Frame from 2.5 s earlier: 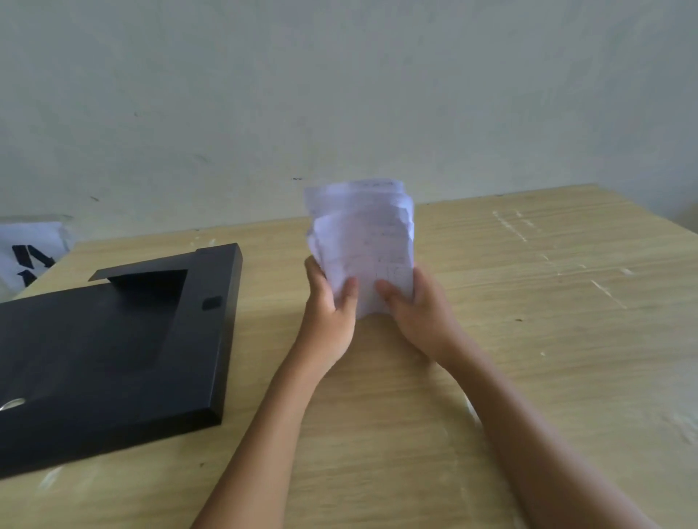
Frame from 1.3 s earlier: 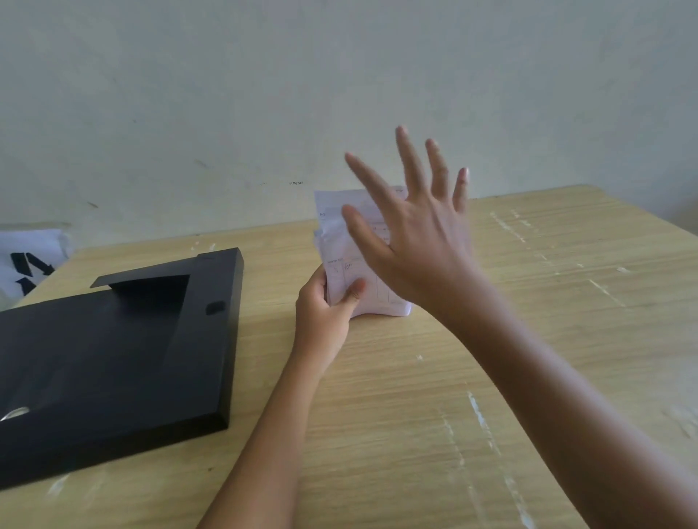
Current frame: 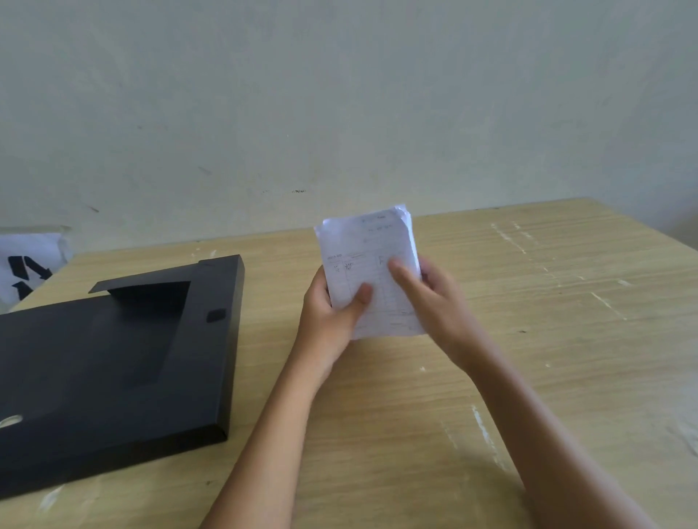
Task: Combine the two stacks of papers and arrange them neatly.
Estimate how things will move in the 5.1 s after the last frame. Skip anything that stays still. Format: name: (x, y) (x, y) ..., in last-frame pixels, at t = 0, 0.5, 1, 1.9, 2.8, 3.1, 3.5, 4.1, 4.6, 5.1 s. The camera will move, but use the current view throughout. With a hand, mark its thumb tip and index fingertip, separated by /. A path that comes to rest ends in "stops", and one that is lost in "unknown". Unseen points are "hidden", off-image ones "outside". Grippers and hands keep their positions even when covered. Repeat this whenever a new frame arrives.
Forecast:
stack of white papers: (371, 273) (369, 270) (367, 267) (368, 270) (402, 316) (384, 291) (388, 294) (378, 288) (371, 285) (378, 278)
left hand: (371, 282)/(356, 268) (343, 287)/(340, 269) (354, 291)/(350, 288) (359, 299)/(344, 322) (370, 327)/(371, 311) (352, 283)/(356, 284) (354, 274)/(344, 297) (353, 292)/(342, 289) (354, 299)/(339, 306) (352, 293)/(334, 307)
right hand: (389, 264)/(388, 268) (382, 286)/(381, 289) (386, 291)/(382, 285) (382, 309)/(391, 313) (434, 291)/(416, 289) (425, 285)/(414, 265) (405, 291)/(400, 277) (386, 294)/(398, 291) (387, 300)/(394, 287) (401, 288)/(407, 276)

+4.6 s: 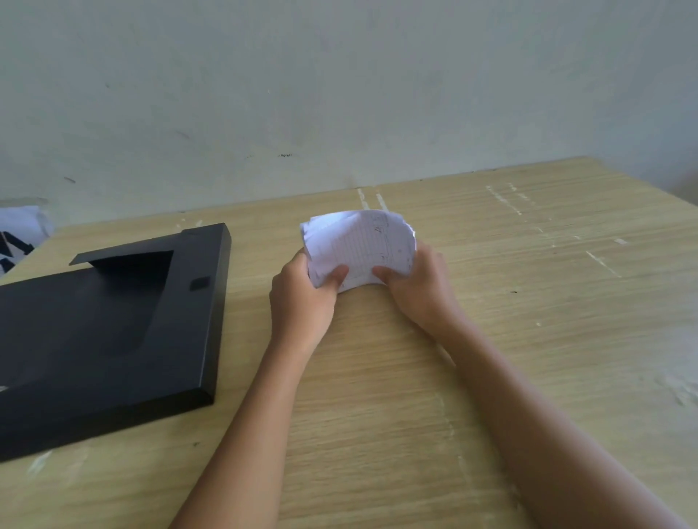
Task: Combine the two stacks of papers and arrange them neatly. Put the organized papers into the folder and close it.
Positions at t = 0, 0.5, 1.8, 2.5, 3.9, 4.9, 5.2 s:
stack of white papers: (359, 249) (366, 241) (385, 244) (352, 235) (80, 312) (134, 310) (131, 313)
left hand: (342, 264)/(326, 272) (339, 257)/(321, 272) (372, 242)/(369, 205) (326, 251)/(322, 240) (55, 313)/(50, 325) (114, 299)/(121, 303) (83, 299)/(88, 277)
right hand: (376, 264)/(383, 251) (390, 251)/(396, 238) (387, 267)/(392, 262) (370, 249)/(365, 236) (157, 368)/(175, 328) (129, 402)/(172, 322) (111, 407)/(157, 323)

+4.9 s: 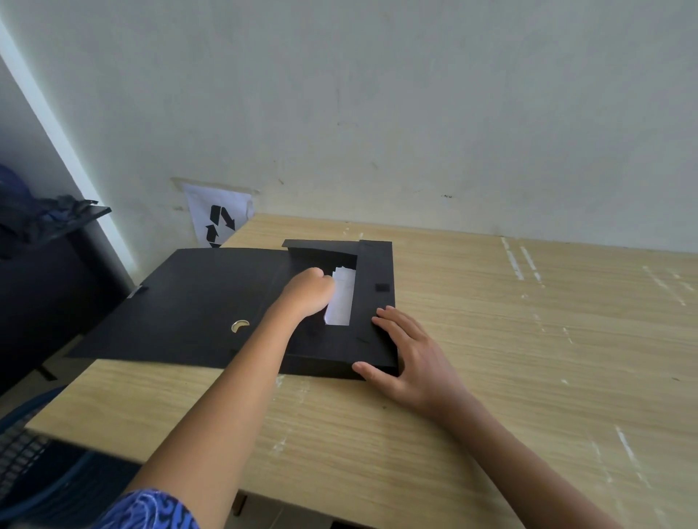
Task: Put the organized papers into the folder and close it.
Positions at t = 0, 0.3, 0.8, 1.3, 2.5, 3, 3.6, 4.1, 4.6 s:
black box folder: (325, 311) (325, 311) (325, 311) (325, 311) (319, 306) (340, 296) (337, 303) (417, 299) (467, 268)
left hand: (323, 283)/(326, 287) (321, 279)/(314, 263) (171, 341)/(154, 324) (125, 334)/(79, 318) (260, 260)/(267, 242) (335, 314)/(343, 295) (316, 338)/(309, 304) (440, 358)/(409, 306) (472, 314)/(467, 275)
right hand: (356, 361)/(375, 313) (348, 361)/(366, 311) (271, 366)/(274, 323) (269, 371)/(273, 325) (336, 165)/(333, 194) (398, 255)/(397, 258) (394, 293)/(401, 307) (453, 384)/(480, 313) (528, 321)/(532, 301)

